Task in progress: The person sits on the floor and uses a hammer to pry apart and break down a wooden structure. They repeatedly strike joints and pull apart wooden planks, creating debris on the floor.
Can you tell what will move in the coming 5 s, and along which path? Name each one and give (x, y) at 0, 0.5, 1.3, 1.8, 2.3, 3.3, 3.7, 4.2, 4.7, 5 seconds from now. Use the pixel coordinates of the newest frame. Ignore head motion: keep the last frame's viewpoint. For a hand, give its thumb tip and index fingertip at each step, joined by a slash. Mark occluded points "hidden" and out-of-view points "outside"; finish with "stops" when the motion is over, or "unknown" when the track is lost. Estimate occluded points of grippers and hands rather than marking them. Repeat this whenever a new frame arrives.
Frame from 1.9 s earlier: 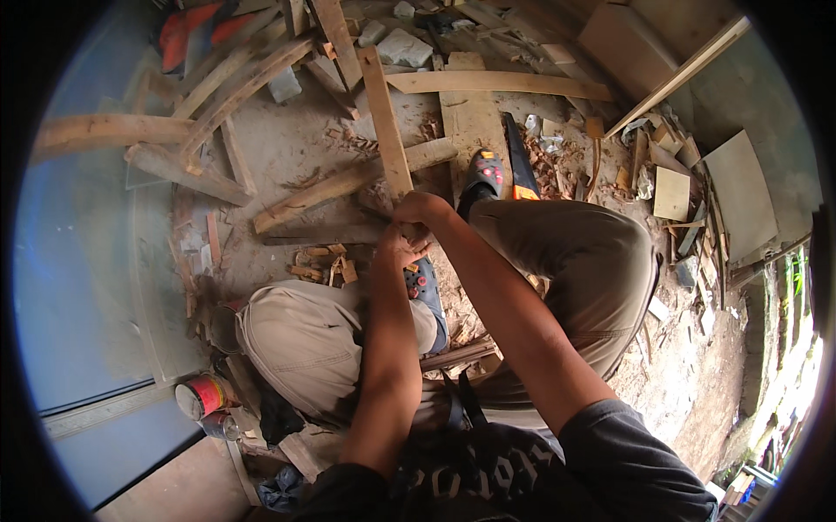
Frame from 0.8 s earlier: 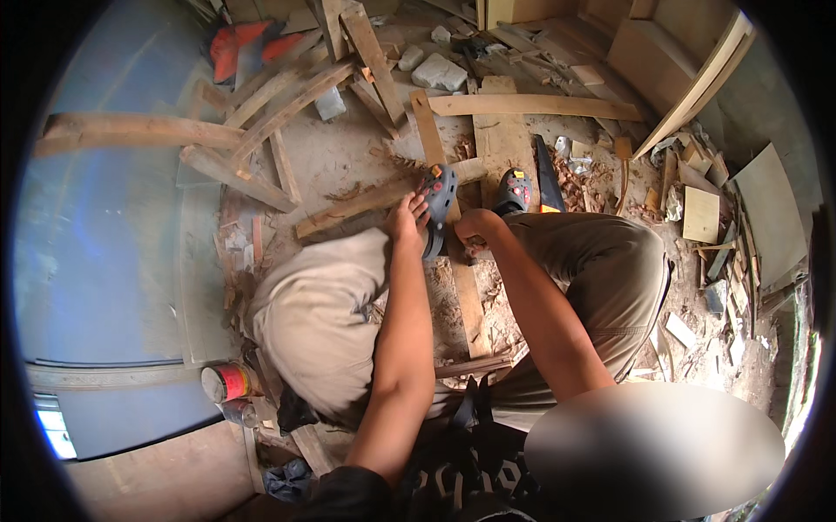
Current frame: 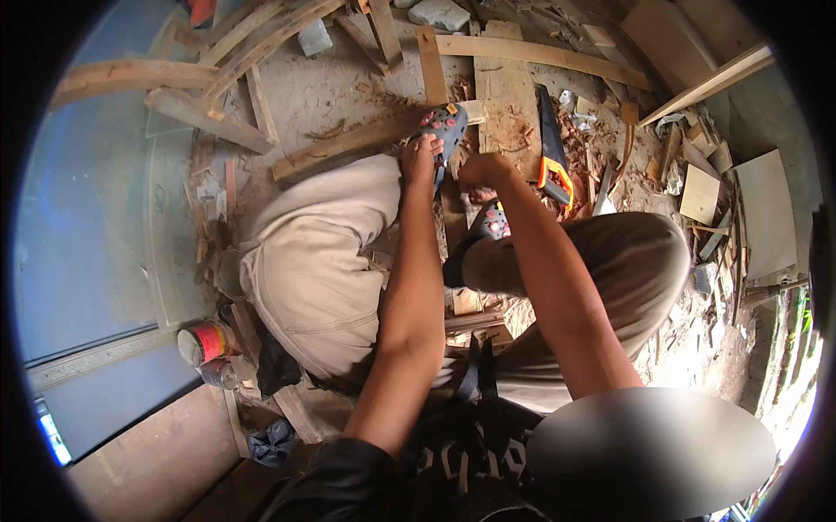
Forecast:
long wooden plank: (448, 202) (448, 202) (448, 202) (448, 202) (448, 202) (454, 162) (443, 161) (455, 153) (442, 147) (442, 147)
claw hammer with wooden handle: (474, 196) hidden hidden hidden (488, 202) (455, 199) (452, 183) (465, 179) (462, 178) (451, 168)
left hand: (424, 133)/(433, 135) (462, 172)/(471, 189) (462, 175)/(477, 181) (462, 190)/(476, 194) (454, 124)/(458, 137) (442, 213)/(437, 227) (444, 203)/(448, 223) (438, 204)/(455, 220) (414, 169)/(426, 182) (419, 170)/(425, 171)
right hand: (462, 188)/(467, 191) (454, 196)/(460, 199) (461, 204)/(462, 209) (464, 206)/(467, 213) (465, 202)/(466, 204) (460, 185)/(456, 186) (448, 158)/(441, 159) (452, 161)/(457, 155) (455, 158)/(460, 162) (458, 143)/(451, 164)

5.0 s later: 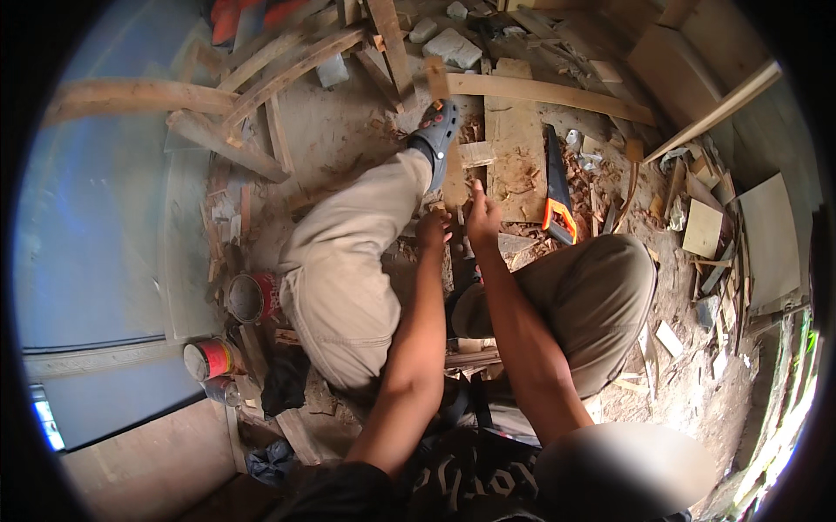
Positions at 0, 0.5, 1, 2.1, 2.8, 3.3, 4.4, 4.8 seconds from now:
long wooden plank: (455, 189) (455, 189) (473, 195) (485, 162) (440, 180) (403, 184) (414, 182) (415, 185)
claw hammer with wooden handle: (468, 211) (478, 220) (485, 230) (510, 188) (488, 252) (442, 226) (439, 199) (441, 206)
left hand: (437, 209)/(443, 210) (466, 221)/(477, 233) (459, 225)/(460, 234) (500, 211)/(494, 217) (472, 239)/(478, 242) (448, 223)/(448, 221) (432, 216)/(434, 222) (432, 221)/(431, 227)
right hand: (476, 187)/(467, 208) (485, 198)/(478, 211) (493, 213)/(485, 222) (526, 171)/(517, 186) (513, 262)/(510, 280) (453, 216)/(445, 227) (447, 177)/(446, 191) (446, 186)/(449, 203)

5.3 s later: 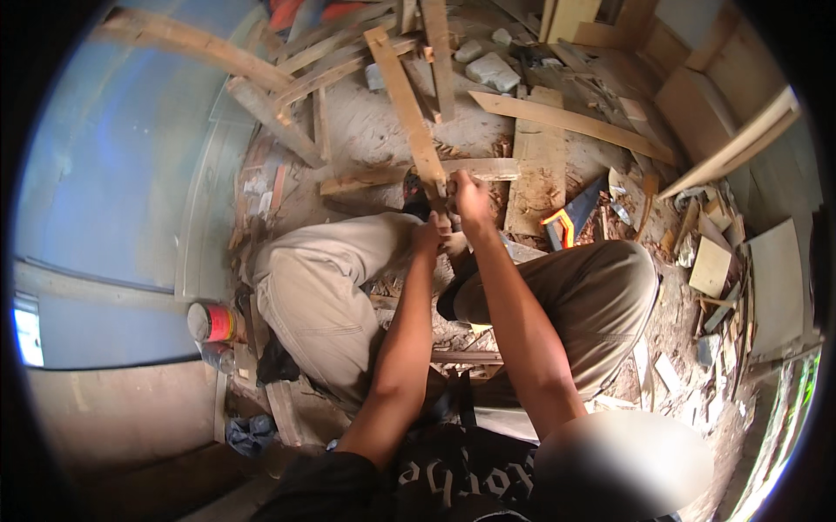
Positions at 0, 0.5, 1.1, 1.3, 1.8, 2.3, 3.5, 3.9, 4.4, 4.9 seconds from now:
long wooden plank: (432, 176) (414, 164) (404, 171) (402, 174) (423, 159) (453, 205) (443, 181) stops
claw hammer with wooden handle: (452, 191) (452, 194) (438, 208) (434, 208) (457, 194) (465, 231) (458, 203) (442, 189) (405, 204) (397, 220)
left hand: (435, 210)/(444, 224) (459, 217)/(454, 204) (453, 214)/(448, 206) (447, 214)/(443, 208) (474, 208)/(468, 211) (479, 230)/(468, 229) (468, 212)/(455, 212) (441, 199)/(431, 200) (326, 184)/(326, 183) (301, 202)/(281, 193)
right hand: (456, 171)/(452, 184) (469, 183)/(460, 193) (445, 271)/(473, 252) (436, 270)/(460, 258) (464, 280)/(490, 268) (483, 297)/(505, 292) (469, 235)/(470, 213) (432, 221)/(443, 205) (386, 217)/(397, 212) (380, 223)/(385, 216)

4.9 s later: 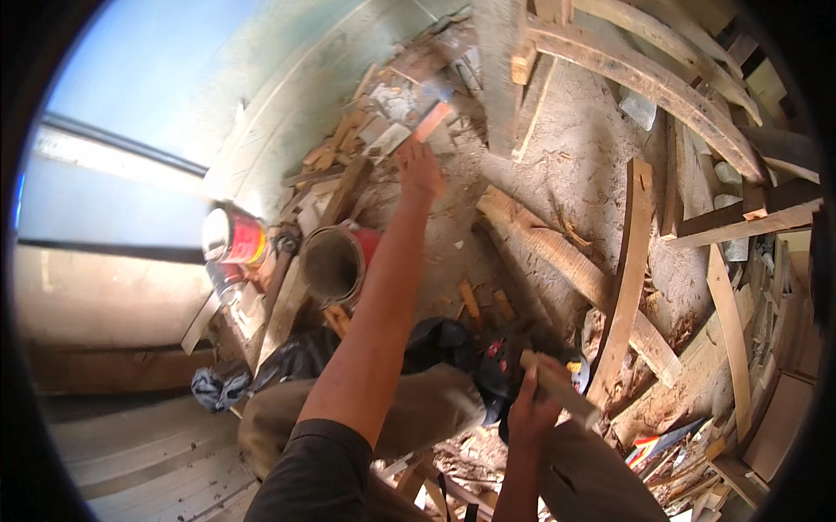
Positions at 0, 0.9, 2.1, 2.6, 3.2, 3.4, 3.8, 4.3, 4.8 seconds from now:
claw hammer with wooden handle: (554, 388) (649, 416) hidden (672, 477) (638, 398) (631, 407) (624, 446) (614, 435) hidden
short reddish wood strip: (428, 125) (450, 201) (555, 387) (590, 393) (576, 386) (577, 387) (577, 385) (572, 400) (539, 413)
left hand: (439, 173)/(420, 139) (435, 233)/(430, 223) (523, 385)/(536, 364) (565, 396)/(571, 377) (567, 393)/(577, 371) (567, 391)/(575, 371) (562, 389)/(573, 365) (578, 392)/(576, 404) (565, 399)/(575, 409)
right hand: (533, 367)/(545, 358) (627, 402)/(630, 395) unknown

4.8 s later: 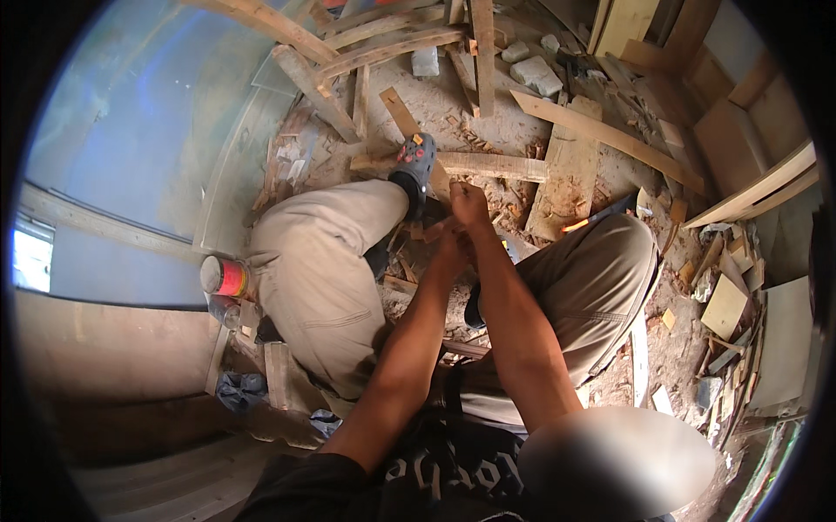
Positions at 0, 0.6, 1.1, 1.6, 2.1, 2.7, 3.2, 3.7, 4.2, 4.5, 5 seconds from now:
claw hammer with wooden handle: hidden hidden hidden (461, 211) (470, 204) (459, 207) (459, 204) (466, 218) (463, 220) (465, 205) (458, 243)
short reddish wood strip: (431, 231) (429, 229) (435, 222) (428, 224) (455, 228) (453, 230) (434, 231) stops
left hand: (451, 220)/(468, 225) (453, 201)/(468, 202) (456, 212)/(471, 213) (458, 239)/(448, 236) (457, 240)/(455, 226) (457, 240)/(445, 224) (469, 199)/(475, 198) (468, 224)/(471, 223) (470, 222)/(475, 226) (467, 206)/(472, 212) (457, 246)/(464, 251)
right hand: (451, 182)/(449, 192) (445, 188)/(444, 203) (442, 218)/(442, 222) (463, 184)/(464, 203) (478, 162)/(473, 174) (470, 185)/(463, 207) (453, 188)/(454, 202) (454, 219)/(453, 228) (459, 221)/(458, 231) (462, 198)/(464, 217) (452, 247)/(458, 265)

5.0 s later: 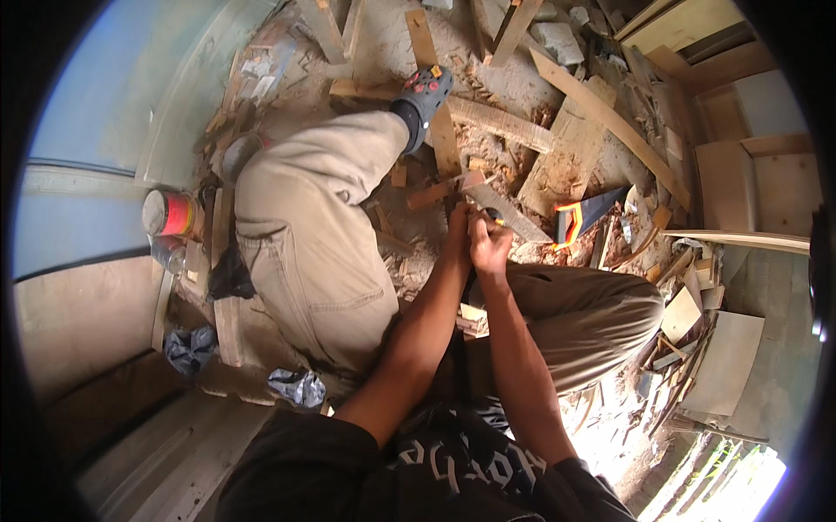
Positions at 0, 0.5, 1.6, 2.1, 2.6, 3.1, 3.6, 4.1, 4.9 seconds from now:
claw hammer with wooden handle: (483, 215) (532, 202) (490, 205) (551, 215) (537, 232) (543, 222) (532, 217) (536, 219) (541, 226)
short reddish wood strip: (444, 191) (473, 187) (462, 192) (462, 192) (478, 185) (466, 194) (415, 234) (410, 239) (440, 222)
left hand: (467, 208)/(473, 215) (442, 160)/(455, 185) (288, 130)/(264, 135) (434, 184)/(428, 170) (458, 211)/(454, 198) (462, 209)/(449, 219) (416, 192)/(411, 190) (478, 228)/(465, 233) (439, 210)/(440, 212)
right hand: (476, 218)/(476, 238) (573, 204)/(570, 233) (523, 185)/(518, 212) (597, 208)/(587, 226) (580, 213)/(573, 226) (582, 215)/(575, 223) (575, 210)/(560, 218) (576, 209)/(566, 224) (588, 218)/(577, 237)

